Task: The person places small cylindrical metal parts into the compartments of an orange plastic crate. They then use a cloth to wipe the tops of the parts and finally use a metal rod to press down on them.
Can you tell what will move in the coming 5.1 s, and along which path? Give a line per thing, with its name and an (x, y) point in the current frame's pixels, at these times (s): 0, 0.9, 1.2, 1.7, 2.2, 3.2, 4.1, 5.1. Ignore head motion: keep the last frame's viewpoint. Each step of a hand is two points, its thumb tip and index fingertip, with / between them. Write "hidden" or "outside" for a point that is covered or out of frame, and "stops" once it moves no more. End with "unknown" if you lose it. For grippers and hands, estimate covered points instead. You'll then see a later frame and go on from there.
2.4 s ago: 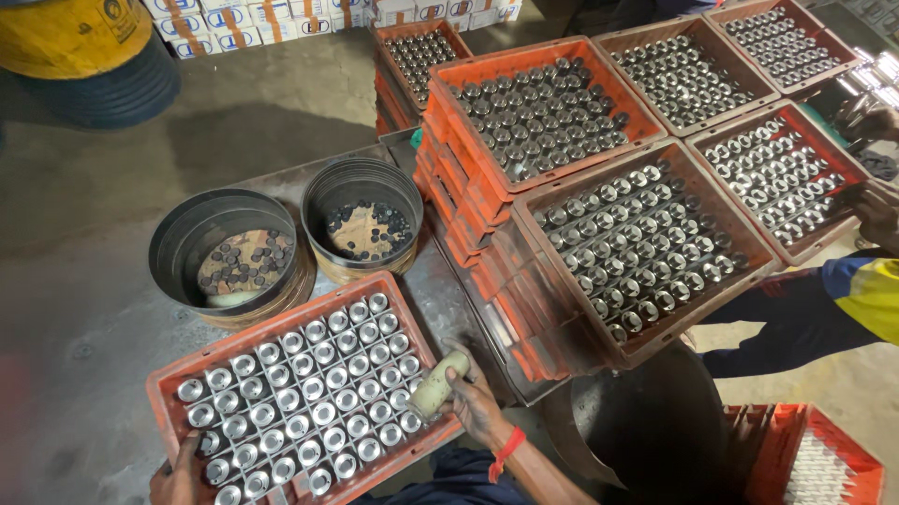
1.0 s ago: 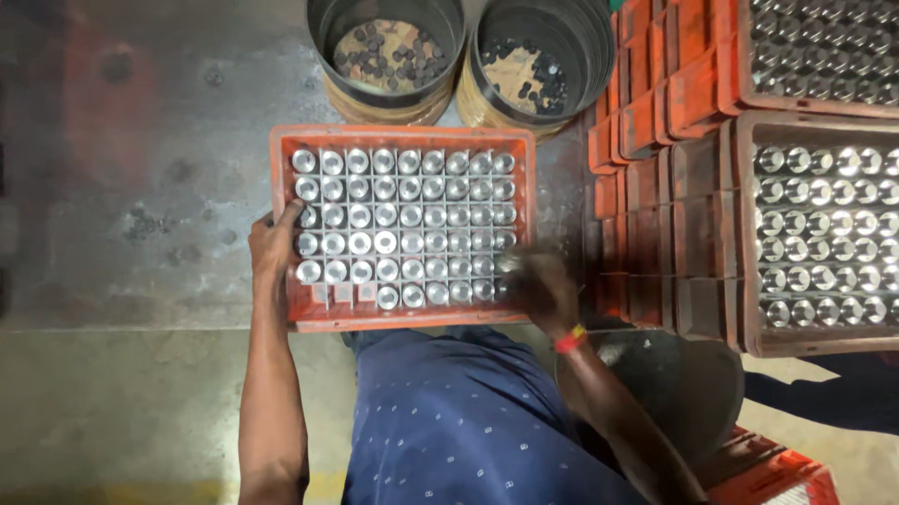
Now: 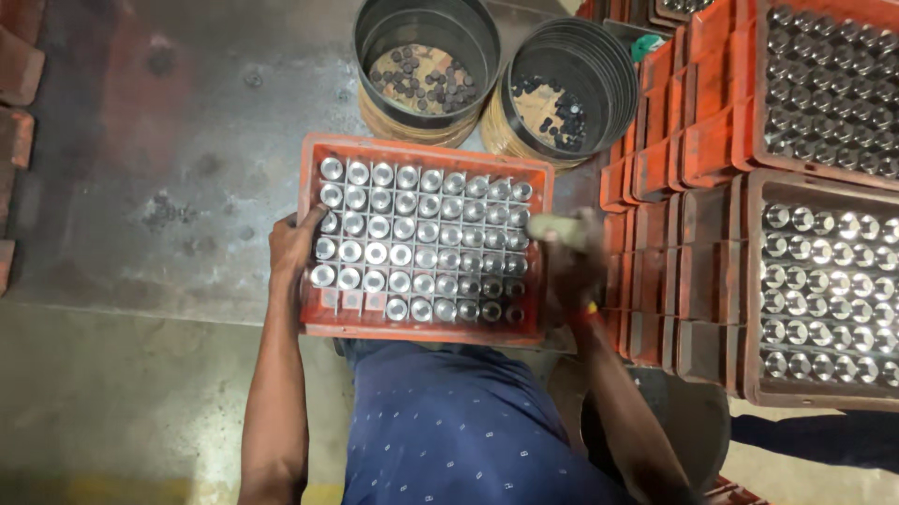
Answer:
pale cylindrical tapping tool: (556, 229) (535, 188) (518, 180) (492, 211) (512, 171) (531, 238) (506, 230) (517, 317)
right hand: (544, 242)/(566, 218) (538, 182)/(559, 153) (512, 178)/(526, 147) (492, 200)/(502, 179) (503, 176)/(518, 151) (520, 242)/(539, 213) (494, 244)/(509, 215) (525, 326)/(543, 304)

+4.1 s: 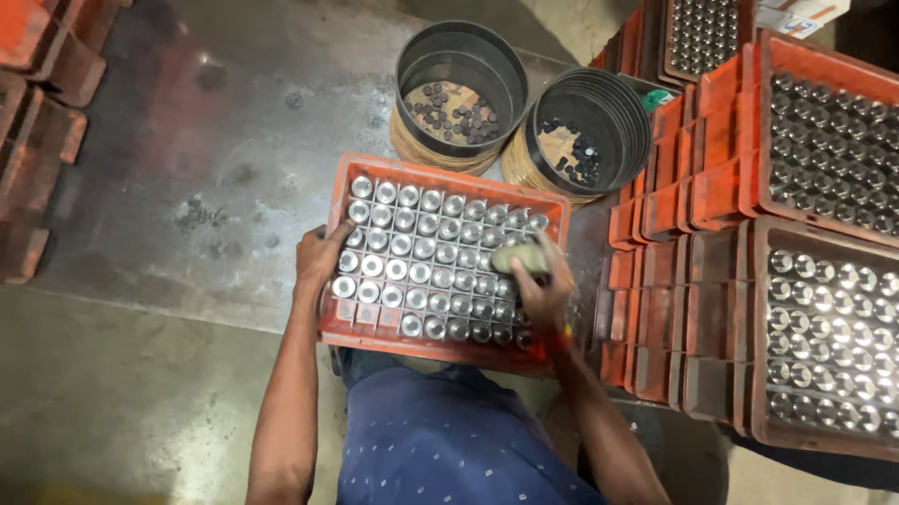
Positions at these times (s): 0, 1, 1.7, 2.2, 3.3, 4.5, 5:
pale cylindrical tapping tool: (520, 258) (523, 345) (495, 294) (473, 321) (496, 257) (516, 199) (425, 193)
left hand: (352, 221)/(338, 233) (350, 225)/(338, 235) (361, 227)/(338, 234) (369, 230)/(350, 241) (366, 227)/(354, 244) (369, 230)/(355, 246) (375, 228)/(363, 243)
right hand: (508, 270)/(524, 244) (531, 355)/(551, 333) (484, 312)/(496, 290) (473, 347)/(473, 321) (497, 250)/(506, 235) (509, 198)/(533, 165) (427, 191)/(437, 156)

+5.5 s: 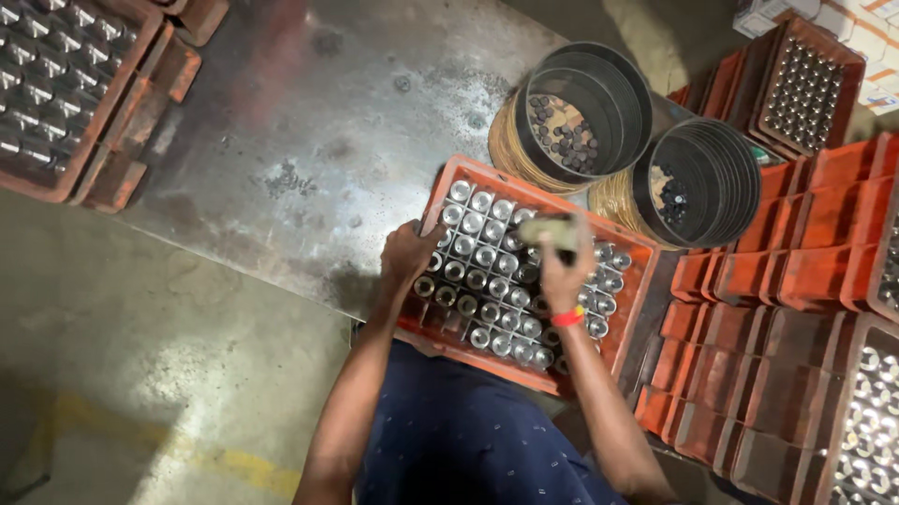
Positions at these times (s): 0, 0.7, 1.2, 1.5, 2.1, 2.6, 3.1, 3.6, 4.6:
pale cylindrical tapping tool: (548, 233) (528, 268) (522, 295) (488, 302) (504, 315) (505, 274) (457, 306) (470, 271) (469, 233)
left hand: (446, 226)/(428, 232) (444, 226)/(426, 232) (445, 227)/(429, 235) (444, 225)/(428, 234) (448, 229)/(428, 235) (416, 279)/(386, 249) (417, 290)/(375, 251) (415, 289)/(380, 253) (416, 289)/(382, 252)
right hand: (539, 231)/(568, 207) (514, 273)/(536, 250) (514, 304)/(532, 281) (477, 314)/(490, 293) (491, 336)/(501, 321) (495, 284)/(512, 260) (457, 318)/(466, 300) (465, 281)/(469, 257) (467, 237)/(482, 208)

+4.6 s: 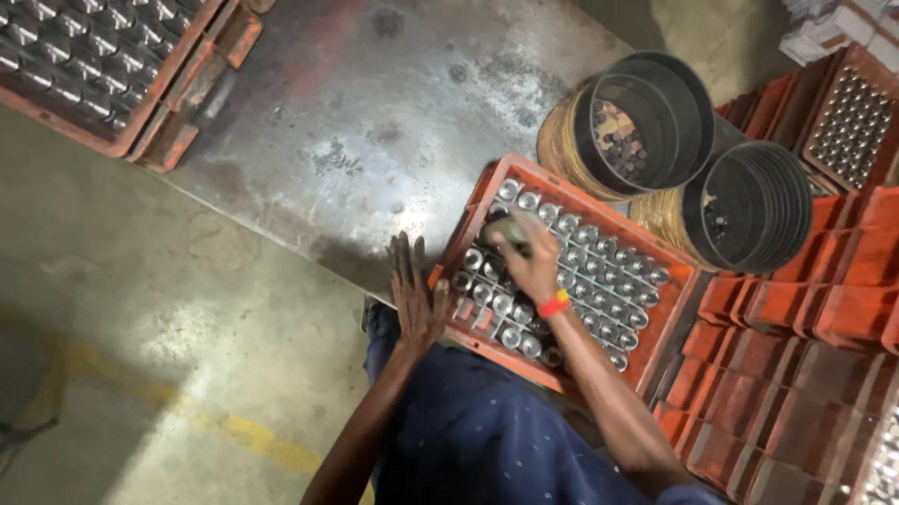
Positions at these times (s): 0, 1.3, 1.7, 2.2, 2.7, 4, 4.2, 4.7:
pale cylindrical tapping tool: (507, 231) (520, 196) (558, 215) (569, 239) (571, 323) (702, 220) stops
shiny metal cylinder: (510, 189) (510, 189) (510, 189) (510, 189) (510, 189) (494, 187) stops
left hand: (447, 280)/(416, 240) (442, 298)/(426, 262) (451, 323)/(452, 302) (430, 299)/(415, 262) (407, 277)/(386, 243) (487, 199)/(485, 167) (488, 195)/(483, 165) (492, 190)/(489, 169)
right hand: (504, 235)/(523, 208) (514, 202)/(537, 176) (546, 227)/(575, 208) (559, 246)/(585, 227) (551, 325)/(562, 316) (500, 209)/(508, 195) (498, 206)/(510, 193) (537, 205)/(540, 195)

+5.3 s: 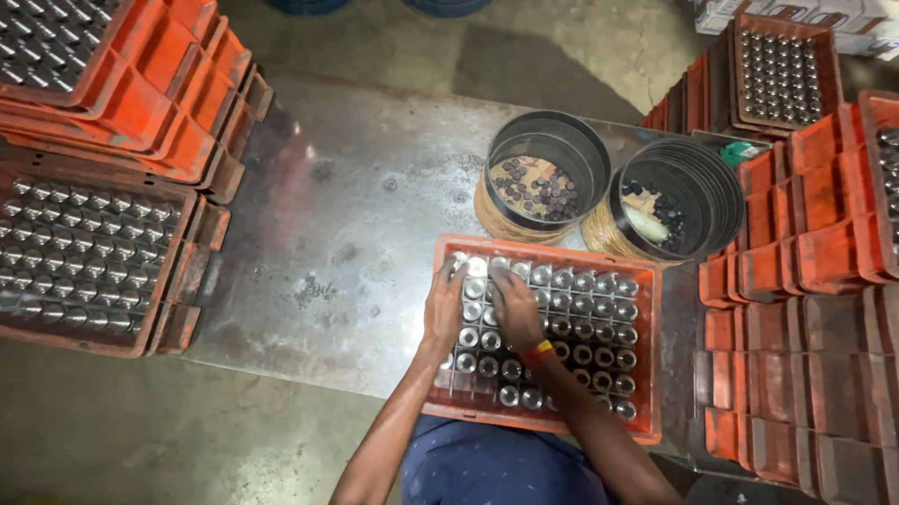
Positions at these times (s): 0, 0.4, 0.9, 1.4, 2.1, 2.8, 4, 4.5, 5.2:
shiny metal cylinder: (497, 271) (488, 268) (477, 265) stops
shiny metal cylinder: hidden (478, 265) (492, 277) (499, 267) stops
shiny metal cylinder: (521, 271) (518, 272) (550, 298) (538, 286) (520, 270) stops
shiny metal cylinder: (563, 278) (563, 279) (563, 280) (563, 281) (591, 286) hidden (564, 277) stops
left hand: (452, 294)/(466, 262) (506, 268)/(491, 250) (487, 259)/(498, 265) (527, 279)/(520, 265) (538, 274)/(532, 263) (581, 275)/(567, 271) (509, 297)/(511, 289) (476, 311)/(477, 303) (439, 316)/(440, 307)
right hand: (493, 287)/(494, 270) (510, 272)/(518, 260) (547, 267)/(545, 263) (553, 280)/(560, 268) (577, 272)/(578, 266) (586, 281)/(593, 269) (627, 287)/(641, 277) (613, 299)/(634, 288) (606, 299)/(621, 286)

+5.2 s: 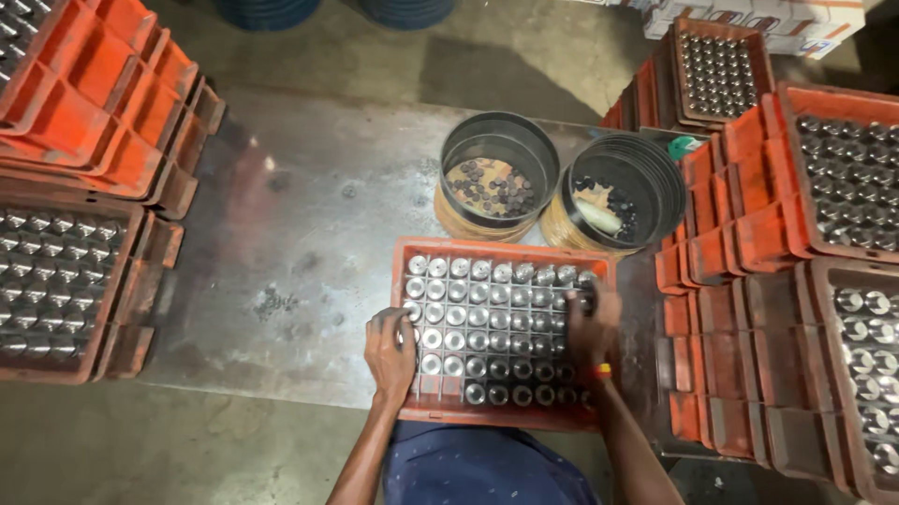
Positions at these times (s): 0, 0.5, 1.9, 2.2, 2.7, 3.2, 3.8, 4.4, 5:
shiny metal cylinder: (434, 313) (434, 313) (439, 308) (474, 303) (442, 311) stops
shiny metal cylinder: (430, 363) (430, 363) (430, 363) (430, 363) (430, 363) (430, 363) (430, 363) (430, 363) (458, 359)
left hand: (405, 320)/(405, 312) (428, 288)/(413, 267) (425, 304)/(411, 283) (411, 305)/(400, 293) (414, 338)/(421, 306) (424, 330)/(412, 309) (417, 361)/(420, 327) (424, 360)/(404, 335) (414, 356)/(402, 340)
right hand: (569, 293)/(583, 279) (432, 290)/(438, 279) (434, 313)/(438, 300) (489, 284)/(481, 280) (449, 327)/(445, 306) (442, 336)/(444, 326) (447, 353)/(448, 329) (449, 344)/(438, 329) (469, 340)/(467, 329)

